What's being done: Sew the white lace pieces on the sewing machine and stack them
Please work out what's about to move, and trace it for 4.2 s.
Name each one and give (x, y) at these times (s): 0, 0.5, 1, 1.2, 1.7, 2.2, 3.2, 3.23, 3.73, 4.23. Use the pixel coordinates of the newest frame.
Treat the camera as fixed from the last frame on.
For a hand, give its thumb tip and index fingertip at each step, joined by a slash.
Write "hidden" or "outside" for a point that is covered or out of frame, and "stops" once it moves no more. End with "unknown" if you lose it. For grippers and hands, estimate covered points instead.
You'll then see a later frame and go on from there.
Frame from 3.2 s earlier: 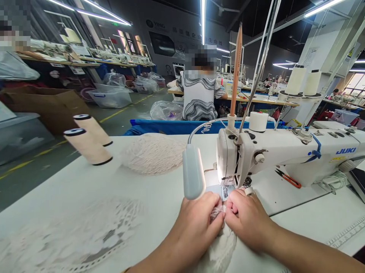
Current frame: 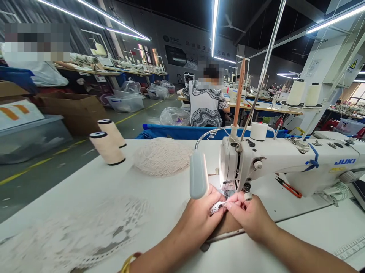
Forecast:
white lace piece: (218, 206) (222, 206) (219, 200) (218, 197) (216, 194) (217, 186) (231, 216) (233, 216) (230, 211) (229, 209)
left hand: (222, 204)/(223, 210) (215, 224)/(223, 234) (213, 217)/(224, 222) (213, 218)/(222, 226) (212, 216)/(224, 220) (216, 207)/(223, 206) (214, 215)/(221, 222) (215, 216)/(221, 224) (219, 221)/(220, 234) (217, 217)/(223, 223)
right hand: (227, 206)/(226, 213) (233, 223)/(232, 232) (236, 216)/(231, 222) (238, 220)/(232, 226) (237, 215)/(233, 222) (236, 213)/(229, 217) (243, 221)/(241, 226) (245, 218)/(244, 223) (241, 224)/(236, 230) (242, 220)/(236, 225)

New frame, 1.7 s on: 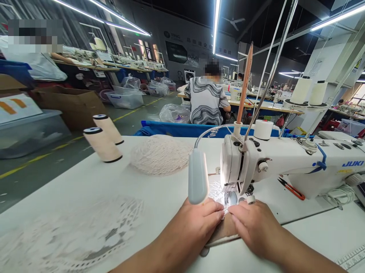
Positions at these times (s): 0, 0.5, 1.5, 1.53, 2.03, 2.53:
white lace piece: (217, 194) (217, 187) (232, 218) (234, 218) (230, 213) (229, 210)
left hand: (212, 218)/(224, 223) (216, 209)/(223, 207) (214, 217)/(221, 225) (215, 218)/(222, 226) (219, 224)/(220, 238) (217, 219)/(223, 226)
right hand: (238, 217)/(233, 224) (237, 215)/(230, 219) (244, 224)/(242, 229) (247, 220)/(245, 226) (242, 226)/(237, 233) (243, 222)/(237, 227)

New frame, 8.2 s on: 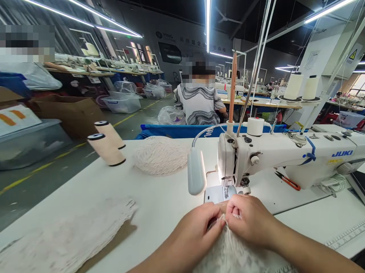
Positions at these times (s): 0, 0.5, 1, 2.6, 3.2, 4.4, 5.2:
white lace piece: (228, 250) (230, 244) (232, 234) (226, 201) (226, 200) (227, 205) (226, 202)
left hand: (229, 219)/(216, 233) (221, 214)/(225, 223) (220, 213)/(227, 211) (223, 203)/(223, 210) (222, 202)/(219, 214) (217, 208)/(224, 217) (218, 220)/(225, 230)
right hand: (229, 221)/(233, 222) (232, 211)/(229, 214) (238, 205)/(230, 207) (234, 194)/(233, 200) (235, 192)/(235, 200) (226, 226)/(230, 212) (239, 222)/(235, 227)

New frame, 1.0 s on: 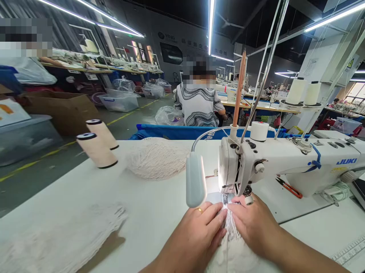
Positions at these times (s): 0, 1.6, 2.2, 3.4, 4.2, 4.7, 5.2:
white lace piece: (232, 246) (226, 209) (226, 208) (227, 213) (225, 209) (222, 201) (220, 198)
left hand: (219, 223)/(227, 221) (222, 212)/(222, 219) (221, 210)/(217, 224) (216, 217)/(223, 227) (216, 230)/(224, 242) (213, 216)/(224, 223) (212, 219)/(225, 223)
right hand: (238, 214)/(229, 216) (235, 202)/(233, 209) (236, 200)/(235, 208) (224, 237)/(229, 221) (239, 232)/(234, 238) (242, 221)/(233, 225) (243, 219)/(236, 224)

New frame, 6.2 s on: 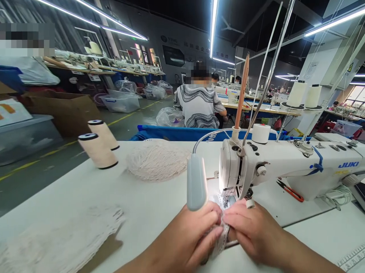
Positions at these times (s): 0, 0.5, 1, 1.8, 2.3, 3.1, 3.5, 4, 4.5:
white lace piece: (223, 231) (228, 244) (231, 236) (226, 216) (224, 204) (221, 200) (212, 219) (207, 252) (220, 255)
left hand: (216, 225)/(215, 237) (215, 232)/(224, 238) (216, 227)/(223, 234) (216, 237)/(228, 245) (212, 228)/(226, 229) (213, 213)/(220, 199) (202, 218)/(199, 230) (200, 213)/(197, 225) (210, 226)/(222, 221)
right hand: (239, 228)/(228, 236) (243, 228)/(237, 238) (246, 223)/(241, 231) (242, 227)/(236, 235) (241, 227)/(232, 231) (245, 217)/(230, 212) (225, 248)/(203, 242) outside (229, 227)/(227, 235)

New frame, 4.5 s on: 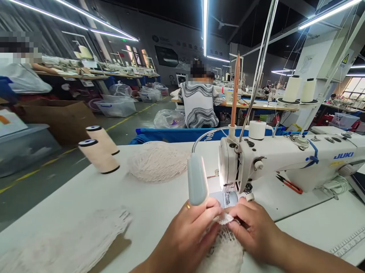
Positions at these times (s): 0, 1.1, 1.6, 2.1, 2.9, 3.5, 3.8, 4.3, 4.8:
white lace piece: (224, 246) hidden hidden hidden (239, 240) (240, 233) (240, 232) (236, 219) (233, 202)

